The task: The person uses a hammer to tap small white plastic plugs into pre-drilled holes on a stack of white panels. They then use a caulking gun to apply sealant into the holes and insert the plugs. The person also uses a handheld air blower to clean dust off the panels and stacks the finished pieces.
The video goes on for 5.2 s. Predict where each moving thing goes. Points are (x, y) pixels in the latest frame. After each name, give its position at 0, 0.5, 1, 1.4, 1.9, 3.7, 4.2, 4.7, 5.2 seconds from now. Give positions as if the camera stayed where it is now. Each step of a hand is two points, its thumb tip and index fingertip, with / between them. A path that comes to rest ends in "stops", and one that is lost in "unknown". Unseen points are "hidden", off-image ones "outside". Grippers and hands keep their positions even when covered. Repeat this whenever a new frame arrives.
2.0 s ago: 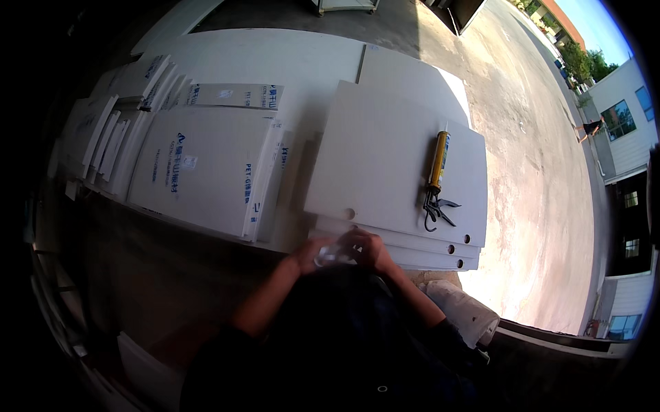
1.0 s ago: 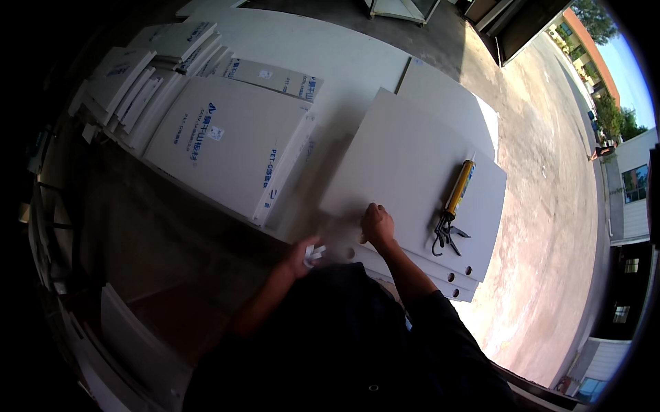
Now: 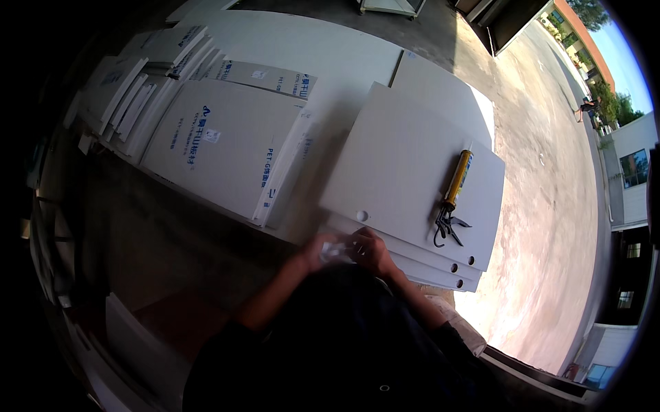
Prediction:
handful of white plastic plugs: (331, 250) (326, 251) (314, 253) (315, 255) (325, 254) (288, 255) (318, 259) (362, 273) (378, 285)
left hand: (334, 239)/(344, 238) (332, 239)/(343, 239) (319, 240)/(328, 239) (319, 241)/(328, 241) (329, 240)/(339, 243) (294, 245)/(301, 246) (327, 248)/(336, 252) (374, 270)/(384, 272) (387, 272)/(392, 279)
right hand: (351, 250)/(347, 238) (369, 246)/(370, 243) (367, 248)/(363, 238) (363, 251)/(361, 239) (334, 262)/(333, 249) (352, 270)/(349, 254) (355, 260)/(354, 247) (379, 280)/(383, 271) (467, 267)/(469, 264)

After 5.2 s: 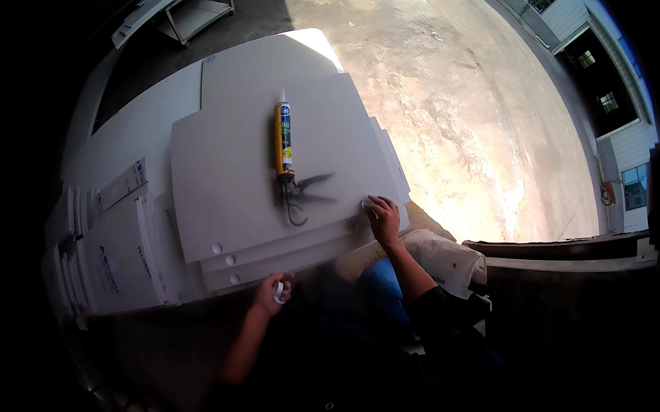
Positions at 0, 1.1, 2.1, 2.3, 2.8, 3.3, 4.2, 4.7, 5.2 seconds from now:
handful of white plastic plugs: (279, 293) (265, 280) (283, 278) (276, 282) (265, 285) (266, 284) hidden hidden hidden
white plastic plug: (366, 204) (379, 196) (362, 206) stops
white plastic plug: hidden hidden hidden (339, 224) (353, 222) (353, 223) (349, 228) stops
white plastic plug: hidden hidden hidden hidden hidden hidden (280, 273) (372, 237) (378, 232)
left hand: (279, 276)/(291, 278) (265, 264)/(276, 263) (277, 250)/(296, 258) (275, 251)/(291, 260) (263, 258)/(276, 262) (265, 258)/(276, 261) (267, 244)/(284, 249) (273, 252)/(286, 251) (259, 263)/(270, 263)
right hand: (369, 210)/(369, 206) (372, 211)/(366, 208) (294, 277)/(294, 268) (335, 236)/(339, 233) (356, 231)/(355, 228) (355, 240)/(354, 226) (329, 248)/(328, 234) (363, 240)/(369, 238) (378, 231)/(388, 232)

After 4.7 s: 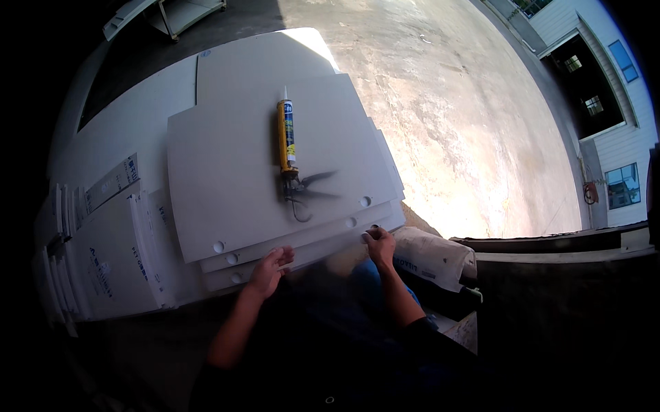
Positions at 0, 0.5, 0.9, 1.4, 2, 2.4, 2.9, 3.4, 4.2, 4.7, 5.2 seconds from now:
white panel with two holes: (271, 163) (271, 163) (271, 163) (271, 163) (262, 162) (267, 163) (266, 167) (269, 180) (283, 180) stops
white panel with two holes: (296, 239) (296, 239) (296, 239) (296, 239) (292, 239) (296, 239) (294, 243) (304, 257) (311, 251) (320, 247) (326, 245)
white panel with two holes: (311, 252) (311, 252) (311, 252) (311, 252) (311, 252) (311, 252) (311, 252) (311, 252) (331, 255) (347, 243) (348, 246)
left hand: (277, 249)/(288, 249) (260, 261)/(271, 261) (252, 263)/(262, 262) (248, 264)/(258, 263) (196, 249)/(192, 253) (200, 252)/(195, 257) (203, 258)/(201, 263) (209, 272)/(207, 277) (227, 295)/(211, 284) stops
right hand: (362, 236)/(367, 234) (374, 228)/(383, 229) (372, 228)/(381, 233) (367, 236)/(369, 237) (381, 188)/(391, 189) (385, 188)/(390, 192) (387, 187)/(392, 193) (393, 200)/(397, 205) (391, 238)/(399, 215) (389, 232)/(400, 207) (380, 232)/(396, 205)

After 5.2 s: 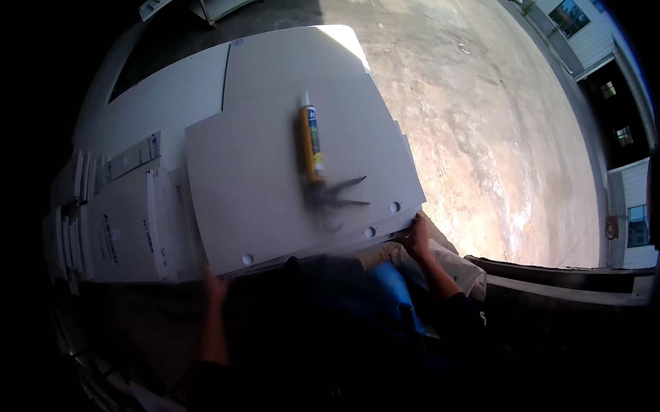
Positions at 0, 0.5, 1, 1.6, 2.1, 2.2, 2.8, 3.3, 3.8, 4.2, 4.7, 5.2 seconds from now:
white panel with two holes: (301, 170) (300, 173) (293, 171) (296, 187) (301, 183) (297, 187) (306, 180) (305, 184) (306, 183) (299, 185) (281, 175) (281, 175)
left hand: (233, 278)/(216, 264) (226, 276)/(213, 268) (237, 269)/(215, 254) (225, 278)/(210, 271) (238, 266)/(244, 258) (239, 267)/(244, 259) (256, 265)/(254, 259) (251, 264)/(251, 263) (251, 261)/(251, 260) (247, 264)/(249, 264) (282, 328)/(283, 330) (320, 354)/(323, 354)
right hand: (393, 238)/(413, 213) (395, 237)/(416, 215) (415, 195)/(419, 201) (426, 222)/(427, 226) (404, 225)/(395, 224) (400, 225)/(392, 226) (406, 222)/(399, 221) (406, 223)/(398, 221) (409, 221)/(401, 220) (388, 244)/(381, 252) (312, 174)/(334, 143) (315, 168)/(330, 141)

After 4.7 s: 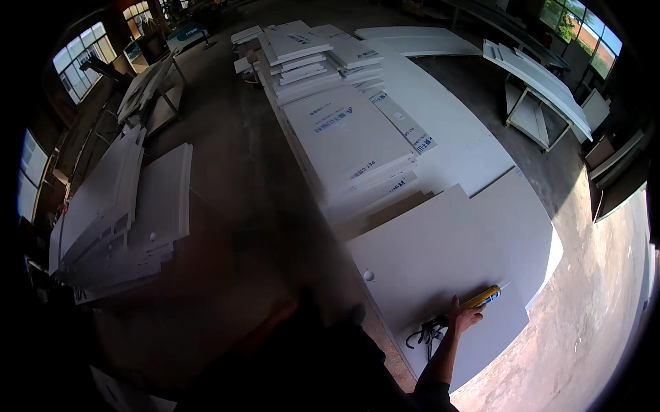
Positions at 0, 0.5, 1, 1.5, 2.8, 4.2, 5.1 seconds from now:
white panel with blue-printed film: (343, 132) (343, 132) (343, 132) (348, 134) (317, 142) (191, 394) (145, 394)
left hand: (300, 305)/(297, 306) (275, 340)/(275, 342) (262, 327)/(264, 329) (292, 250)/(293, 250) (266, 189)/(263, 196) outside outside
right hand: (457, 302)/(485, 307) (461, 300)/(485, 303) (375, 220)/(403, 206) (396, 162)/(423, 154) (387, 181)/(399, 176) (147, 306)/(162, 320) (126, 368)/(131, 372)

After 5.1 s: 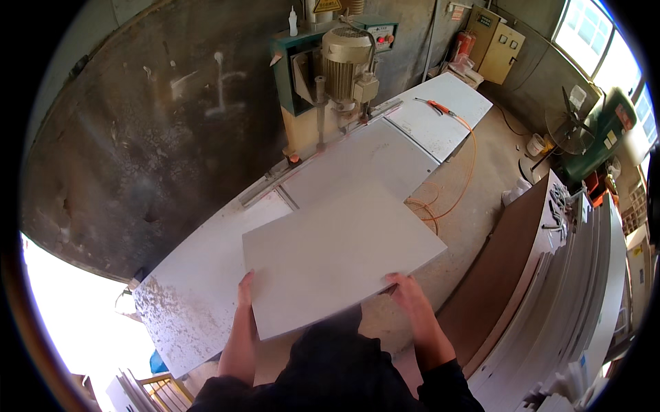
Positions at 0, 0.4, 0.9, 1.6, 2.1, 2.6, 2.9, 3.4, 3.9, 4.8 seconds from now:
white panel with blue-printed film: (335, 255) (344, 207) (342, 199) (342, 199) (341, 204) (338, 205) (338, 203) (336, 198) stops
orange air blow gun: (438, 107) (438, 107) (438, 107) (435, 111) (434, 197) (403, 209) (398, 202) (402, 193) (403, 190) (404, 186)
left hand: (252, 272)/(266, 269) (281, 248)/(283, 251) (351, 289)/(337, 295) (403, 292)/(395, 306) (355, 280)/(317, 271) (339, 275)/(308, 260) (339, 268)/(310, 254) stops
right hand: (390, 278)/(383, 270) (388, 219)/(381, 218) (419, 154)/(419, 149) (425, 128)/(423, 128) (440, 193)/(439, 200) (412, 207)/(406, 197) (407, 202)/(402, 192) (407, 193)/(403, 190) (410, 193)/(403, 193) (409, 185)/(404, 186)

